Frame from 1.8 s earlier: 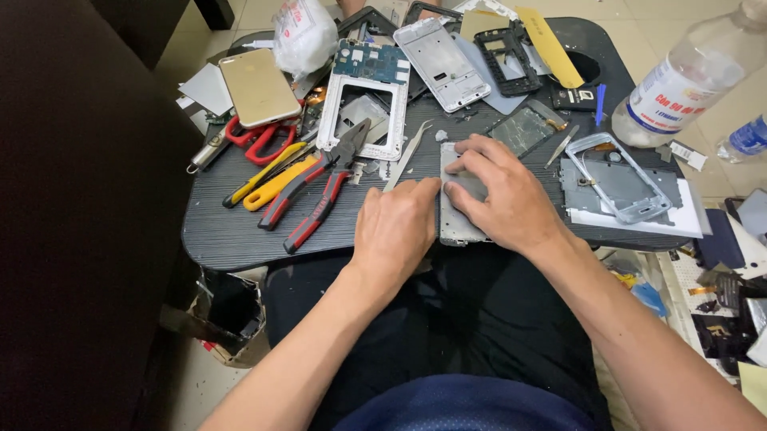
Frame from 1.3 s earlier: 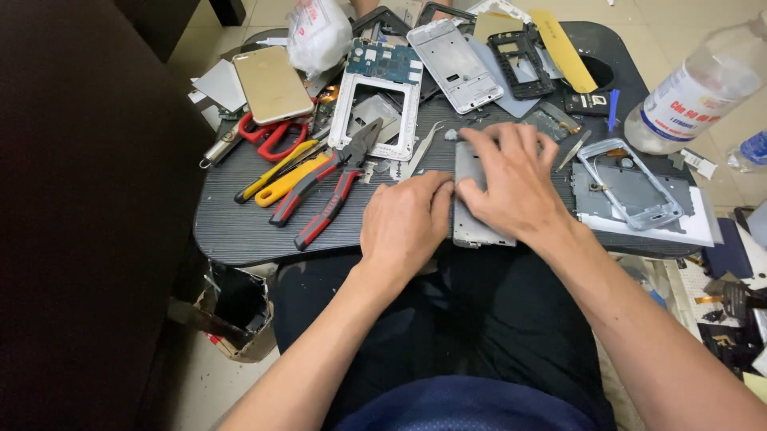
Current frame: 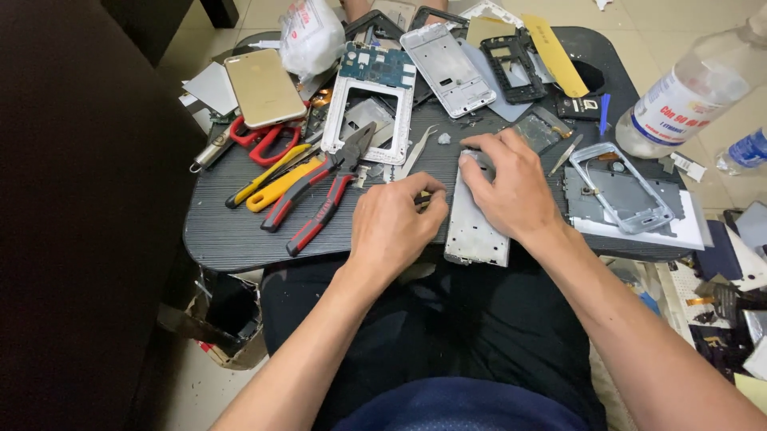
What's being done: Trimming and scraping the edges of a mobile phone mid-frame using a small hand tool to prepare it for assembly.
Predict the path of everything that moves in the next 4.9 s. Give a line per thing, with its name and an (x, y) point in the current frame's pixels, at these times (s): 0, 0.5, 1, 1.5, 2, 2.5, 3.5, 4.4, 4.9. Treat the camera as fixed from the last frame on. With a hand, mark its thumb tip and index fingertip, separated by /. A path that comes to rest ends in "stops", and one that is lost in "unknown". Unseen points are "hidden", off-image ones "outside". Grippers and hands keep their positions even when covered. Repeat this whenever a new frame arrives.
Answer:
silver phone mid-frame: (478, 211) (479, 210) (482, 200) (480, 203) (477, 203) (481, 200) (489, 193) (498, 192) (508, 185)
red and grey pliers: (328, 178) (328, 178) (328, 178) (328, 178) (328, 178) (340, 170) (416, 193) (438, 215) (445, 227)
small black screwdriver: (424, 199) (426, 198) (433, 185) (440, 172) stops
left hand: (435, 197)/(440, 192) (438, 197)/(440, 196) (434, 191)/(450, 172) (416, 159)/(411, 145) (398, 171)/(378, 144) (350, 196)/(322, 175) (375, 220)/(383, 201) (410, 235)/(402, 224) (452, 239)/(449, 269)
right hand: (466, 156)/(463, 143) (464, 157)/(464, 143) (486, 143)/(488, 133) (481, 146)/(481, 134) (479, 145)/(476, 135) (485, 140)/(481, 132) (508, 127)/(495, 119) (520, 122)/(508, 122) (539, 115)/(520, 116)

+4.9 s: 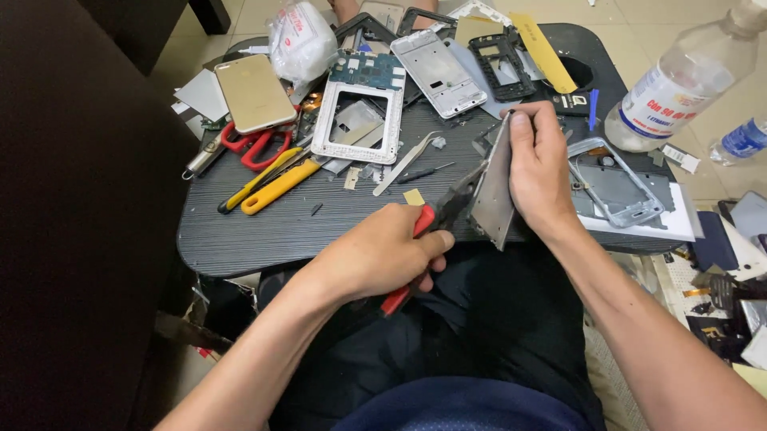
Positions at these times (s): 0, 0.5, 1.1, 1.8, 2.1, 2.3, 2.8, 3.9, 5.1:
silver phone mid-frame: (495, 183) (498, 187) (489, 192) (495, 190) (497, 191) (518, 186) (541, 196) (536, 193) (511, 196)
red and grey pliers: (431, 227) (409, 196) (395, 172) (320, 178) stops
left hand: (439, 239)/(437, 269) (411, 216)/(400, 224) (410, 184)/(376, 160) (481, 180)/(487, 188) (483, 177)/(490, 189) (505, 180)/(511, 192) (525, 182)/(531, 189) (448, 177)/(454, 167) (371, 168)/(366, 147)
right hand: (522, 114)/(504, 115) (521, 115)/(501, 120) (509, 121)/(493, 135) (509, 121)/(491, 136) (515, 121)/(496, 135) (532, 116)/(515, 137) (541, 120)/(531, 141) (556, 111)/(535, 136) (517, 128)/(500, 134)

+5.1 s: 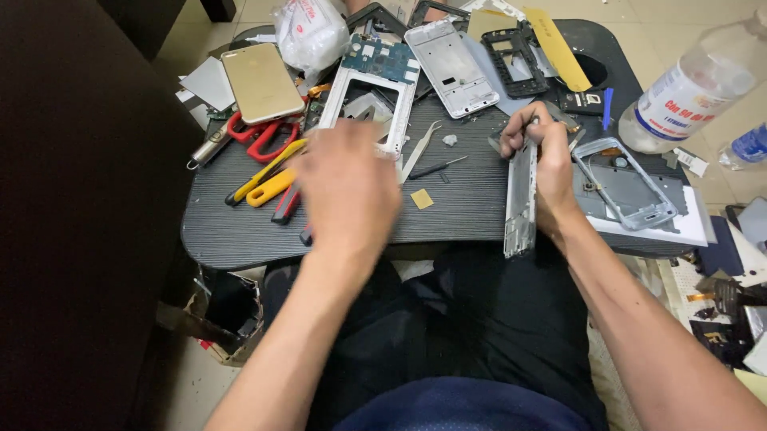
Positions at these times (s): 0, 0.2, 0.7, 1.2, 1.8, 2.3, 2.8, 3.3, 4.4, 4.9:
silver phone mid-frame: (521, 195) (514, 200) (515, 202) (514, 203) (524, 199) (505, 176) (444, 158) (426, 122) (479, 162) (481, 212)
small black screwdriver: (436, 168) (436, 168) (494, 187) hidden hidden (493, 192) (417, 171) (429, 156) (392, 196) (413, 206)
left hand: (380, 162)/(376, 141) (432, 170)/(436, 164) (478, 201)/(483, 194) (485, 201)/(491, 197) (497, 206)/(501, 210) (519, 210)/(496, 197) (434, 172)/(423, 162) (455, 170)/(439, 142) (409, 193)/(405, 177) (417, 213)/(420, 201)
right hand: (531, 125)/(513, 131) (517, 132)/(504, 140) (511, 138)/(515, 145) (507, 137)/(510, 148) (514, 137)/(520, 145) (511, 115)/(506, 124) (507, 107)/(501, 112) (448, 169)/(437, 120) (506, 109)/(496, 126) (472, 129)/(489, 172)

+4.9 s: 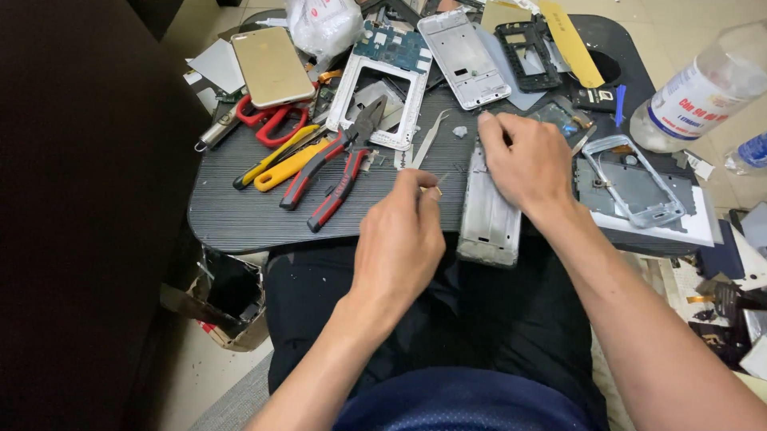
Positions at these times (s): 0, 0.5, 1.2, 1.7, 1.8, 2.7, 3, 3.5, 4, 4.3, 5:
small black screwdriver: (434, 187) (438, 210) (450, 221) hidden hidden hidden hidden hidden hidden (457, 216) hidden
left hand: (431, 198)/(433, 187) (442, 209)/(443, 203) (435, 228)/(443, 222) (436, 231)/(445, 225) (435, 227)/(443, 220) (448, 234)/(453, 223) (453, 238)/(455, 221) (453, 237)/(454, 223) (457, 239)/(457, 223) (448, 221)/(458, 216) (449, 242)/(459, 219)
right hand: (486, 116)/(501, 161) (473, 136)/(496, 166) (460, 145)/(486, 171) (458, 146)/(485, 171) (459, 146)/(484, 171) (459, 144)/(485, 170) (460, 138)/(490, 171) (469, 129)/(490, 173) stops

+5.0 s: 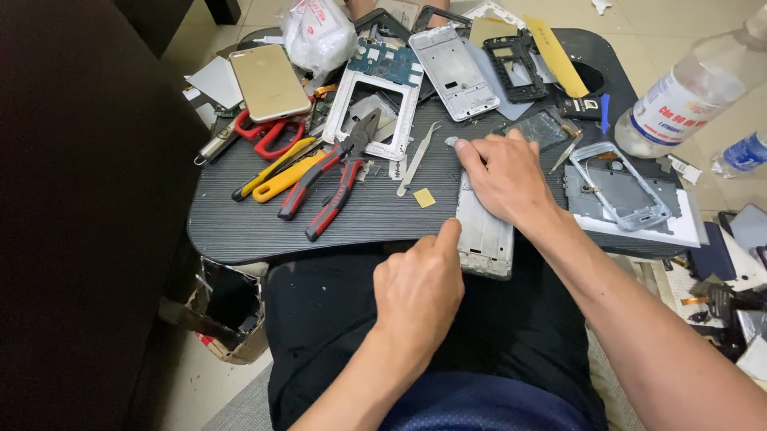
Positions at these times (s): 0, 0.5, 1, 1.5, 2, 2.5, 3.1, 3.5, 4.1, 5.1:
small black screwdriver: hidden hidden hidden (435, 234) (431, 240) (436, 240) (436, 218) (436, 211) stops
left hand: (442, 250)/(451, 226) (446, 248)/(452, 225) (449, 239)/(450, 225) (438, 229)/(447, 230) (440, 234)/(448, 230) (442, 237)/(451, 229) (446, 213)/(449, 215) (443, 206)/(444, 203) (444, 210)/(447, 208) (439, 208)/(439, 209)

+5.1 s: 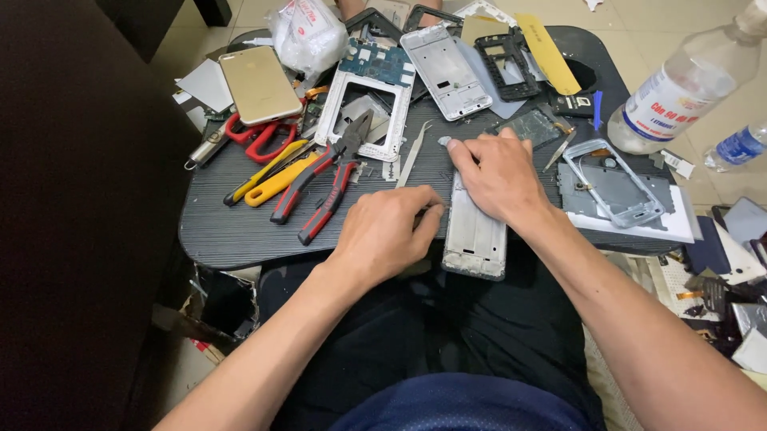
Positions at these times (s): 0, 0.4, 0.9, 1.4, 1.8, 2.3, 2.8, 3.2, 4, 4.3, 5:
curved metal tweezers: (412, 156) (412, 156) (412, 156) (412, 156) (412, 156) (430, 133) (426, 194) (431, 194) (428, 193) (429, 196) (426, 206)
left hand: (431, 208)/(431, 209) (434, 208)/(436, 211) (435, 210)/(429, 218) (434, 204)/(434, 205) (427, 195)/(429, 180) (416, 145)/(408, 136) (423, 199)/(419, 208) (419, 203)/(413, 221) (418, 201)/(411, 216) (421, 206)/(410, 228) (420, 209)/(409, 230)
right hand: (451, 139)/(473, 181) (451, 142)/(474, 181) (452, 141)/(473, 180) (458, 134)/(473, 161) (463, 131)/(476, 155) (458, 135)/(472, 160) stops

